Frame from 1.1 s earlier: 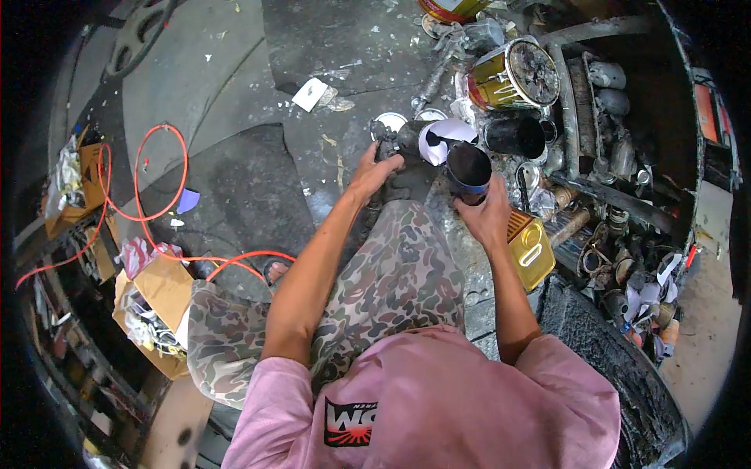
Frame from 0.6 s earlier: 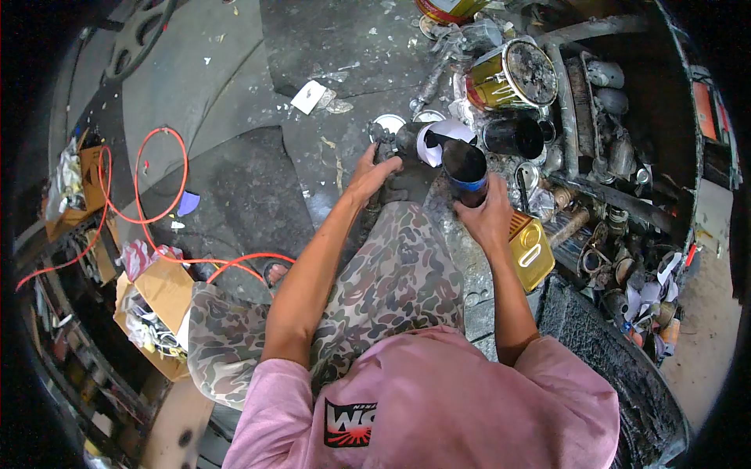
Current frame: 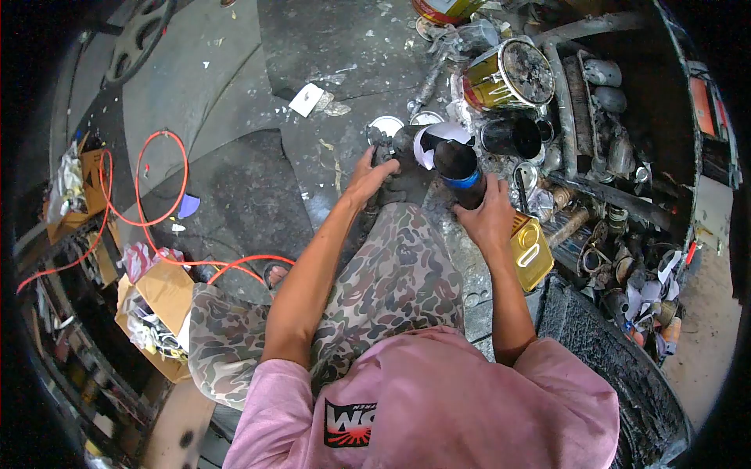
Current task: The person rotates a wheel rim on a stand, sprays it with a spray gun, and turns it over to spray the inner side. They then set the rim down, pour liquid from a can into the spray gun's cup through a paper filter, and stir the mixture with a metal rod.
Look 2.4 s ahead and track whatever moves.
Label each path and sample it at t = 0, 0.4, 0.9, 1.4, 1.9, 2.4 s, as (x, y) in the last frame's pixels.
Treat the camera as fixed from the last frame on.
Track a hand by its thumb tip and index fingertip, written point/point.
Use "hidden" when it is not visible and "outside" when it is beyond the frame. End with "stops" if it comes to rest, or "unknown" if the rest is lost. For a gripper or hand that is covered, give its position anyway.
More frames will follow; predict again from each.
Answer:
spray gun with paint cup: (386, 149) (386, 150) (391, 154) (357, 148) (199, 161) (133, 268)
white paper cone filter: (437, 141) (435, 141) (441, 144) (391, 106) (165, 80) (71, 214)
black can with blue band: (460, 174) (460, 175) (465, 181) (481, 167) (473, 156) (459, 165)
left hand: (397, 162)/(376, 146) (398, 163)/(381, 148) (402, 165)/(398, 156) (369, 148)/(368, 148) (196, 143)/(201, 140) (106, 249)/(118, 247)
right hand: (460, 203)/(487, 175) (460, 205)/(487, 178) (445, 201)/(468, 178) (453, 155)/(473, 158) (446, 145)/(470, 155) (406, 169)/(412, 169)

